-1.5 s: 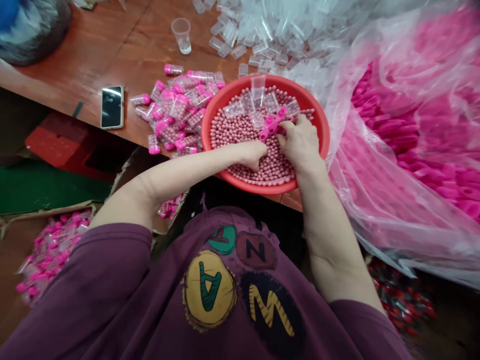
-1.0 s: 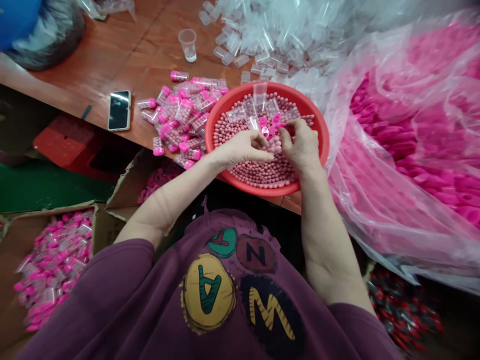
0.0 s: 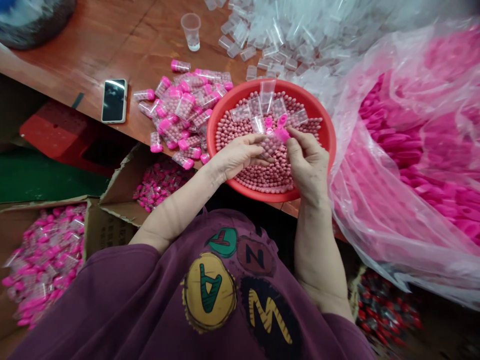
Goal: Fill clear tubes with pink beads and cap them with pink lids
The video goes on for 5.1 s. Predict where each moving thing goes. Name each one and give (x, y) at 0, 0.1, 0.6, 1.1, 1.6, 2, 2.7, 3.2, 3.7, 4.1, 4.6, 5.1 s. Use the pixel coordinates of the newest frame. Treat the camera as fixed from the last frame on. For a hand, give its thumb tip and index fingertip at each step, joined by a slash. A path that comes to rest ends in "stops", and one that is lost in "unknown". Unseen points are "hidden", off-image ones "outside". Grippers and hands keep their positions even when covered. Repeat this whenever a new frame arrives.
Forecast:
clear plastic tube: (270, 146) (270, 147) (269, 147) (267, 150) (264, 151) (268, 155) (263, 153) (264, 156) (195, 86) hidden hidden hidden
pink plastic lid: (282, 133) (280, 135) (277, 142) (274, 144) (271, 147) (277, 150) (265, 145) (267, 147) hidden hidden hidden hidden
left hand: (267, 151)/(276, 140) (269, 148)/(275, 140) (273, 148)/(271, 143) (273, 149)/(275, 145) (275, 151)/(274, 147) (279, 155)/(276, 151) (269, 148)/(268, 148) (272, 144)/(271, 146) (207, 88)/(206, 78) (262, 127)/(259, 125) unknown
right hand: (286, 139)/(281, 128) (284, 139)/(279, 129) (281, 147)/(277, 139) (280, 150)/(270, 142) (278, 158)/(267, 146) (276, 157)/(279, 141) (249, 158)/(265, 138) (245, 159)/(263, 143) (278, 125)/(272, 130) (266, 128)/(260, 133) (273, 157)/(265, 154) (295, 140)/(286, 136)

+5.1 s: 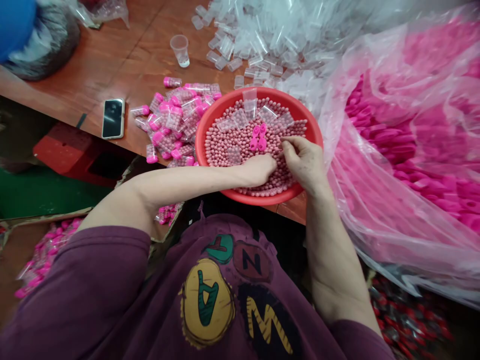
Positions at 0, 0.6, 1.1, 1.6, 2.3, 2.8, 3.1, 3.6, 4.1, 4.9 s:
clear plastic tube: hidden (255, 143) (250, 146) (252, 152) (250, 156) (247, 154) (253, 155) (250, 154) (252, 157) (254, 161)
pink plastic lid: hidden (262, 131) (265, 145) (261, 140) (258, 145) (269, 155) (259, 141) (253, 147) (259, 149) (260, 151)
left hand: (264, 172)/(269, 175) (262, 154)/(260, 138) (245, 150)/(247, 130) (255, 146)/(256, 146) (255, 145)/(257, 147) (249, 142)/(253, 140) (252, 144)/(256, 142) (260, 146)/(258, 148) (260, 149)/(260, 146) (253, 146)/(259, 146)
right hand: (282, 142)/(274, 139) (270, 142)/(259, 138) (263, 149)/(268, 148) (261, 148)/(259, 133) (260, 148)/(257, 140) (270, 157)/(265, 152) (262, 144)/(261, 136) (257, 153)/(249, 147) (265, 152)/(268, 132) (244, 167)/(256, 146)

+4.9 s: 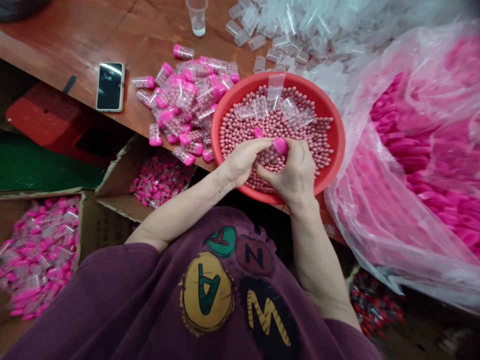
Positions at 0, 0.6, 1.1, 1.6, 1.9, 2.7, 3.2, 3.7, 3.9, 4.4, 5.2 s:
clear plastic tube: (270, 156) (193, 67) hidden hidden hidden hidden hidden hidden hidden hidden hidden
pink plastic lid: (281, 146) (202, 61) hidden hidden hidden hidden hidden hidden hidden hidden hidden
clear plastic tube: hidden (243, 152) (252, 146) (263, 139) (266, 140) (275, 144) (266, 152) (262, 145) (260, 142) (256, 136) (260, 140)
pink plastic lid: (259, 133) (260, 135) (268, 160) (264, 160) (260, 165) (268, 146) (276, 126) (276, 126) (276, 126) (276, 126) (265, 123)
left hand: (274, 140)/(283, 141) (199, 52)/(204, 42) (242, 145)/(246, 148) (272, 151)/(274, 141) (251, 130)/(255, 129) (282, 140)/(289, 140) (277, 119)/(279, 148) (285, 142)/(272, 161) (280, 149)/(268, 165) (246, 112)/(262, 115) (253, 117)/(274, 119)
right hand: (259, 161)/(275, 139) (264, 145)/(264, 138) (270, 162)/(270, 159) (266, 154)/(258, 150) (261, 168)/(258, 166) (269, 161)/(265, 161) (291, 151)/(273, 139) (267, 168)/(267, 157) (269, 173)/(274, 172) (294, 155)/(288, 153) (272, 126)/(267, 123)

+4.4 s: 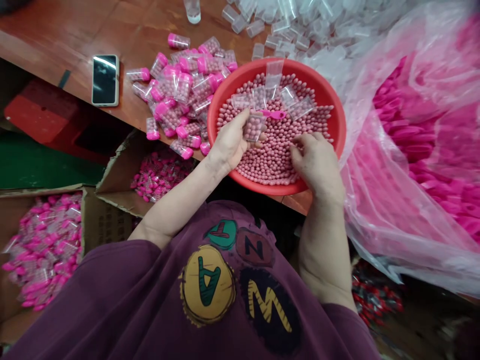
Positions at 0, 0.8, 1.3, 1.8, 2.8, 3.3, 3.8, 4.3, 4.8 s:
clear plastic tube: (254, 128) (258, 131) (266, 125) (260, 127) (273, 135) (274, 134) (266, 135) (268, 137) (266, 145)
pink plastic lid: (274, 115) (263, 114) (271, 111) (289, 134) (283, 127) (279, 122) (269, 123) (274, 125) (268, 126)
left hand: (244, 103)/(259, 106) (250, 108)/(272, 109) (267, 124)/(275, 117) (266, 121)/(269, 119) (277, 133)/(284, 127) (276, 130)/(282, 125) (274, 128)/(279, 126) (281, 130)/(280, 128) (287, 129)/(276, 134)
right hand: (293, 146)/(288, 145) (271, 117)/(266, 115) (280, 124)/(274, 113) (288, 138)/(295, 113) unknown

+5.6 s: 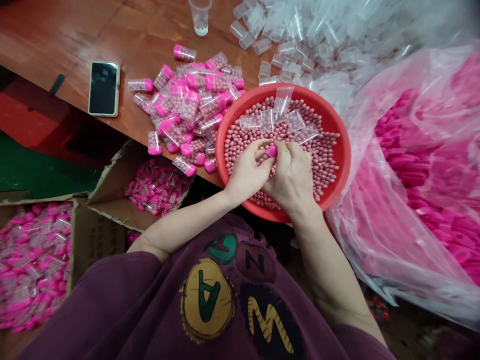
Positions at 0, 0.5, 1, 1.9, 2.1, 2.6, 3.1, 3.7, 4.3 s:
pink plastic lid: (271, 150) (265, 158) (209, 102) hidden hidden hidden hidden hidden hidden
clear plastic tube: (307, 134) (307, 134) (296, 143) hidden hidden (301, 164) (283, 178) (279, 178) (276, 176)
left hand: (274, 156)/(276, 142) (272, 159)/(271, 143) (228, 99)/(226, 75) (265, 164)/(268, 166) (261, 157)/(263, 160) (295, 178)/(297, 173) (288, 172)/(293, 169) (275, 175)/(289, 174) (281, 157)/(285, 168)
right hand: (262, 166)/(265, 144) (254, 173)/(259, 157) (287, 147)/(293, 133) (298, 170)/(292, 169) (292, 171)/(286, 172) (375, 170)/(369, 163) (299, 178)/(291, 170) (280, 185)/(295, 181) (291, 170)/(290, 166)

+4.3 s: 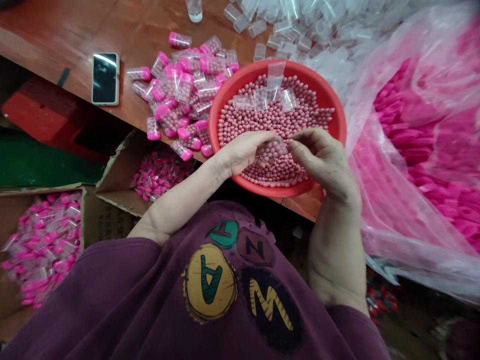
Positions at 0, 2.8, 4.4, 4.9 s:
clear plastic tube: (271, 151) (267, 131) (258, 142) (281, 147)
handful of pink plastic lids: hidden (369, 106) (289, 121) (289, 121)
pink plastic lid: hidden hidden (301, 125) (311, 124)
left hand: (277, 133)/(280, 143) (262, 126)/(263, 122) (260, 121)/(264, 131) (285, 140)/(288, 137)
right hand: (287, 145)/(286, 143) (345, 121)/(373, 86) (304, 126)/(302, 113) (316, 121)/(312, 113)

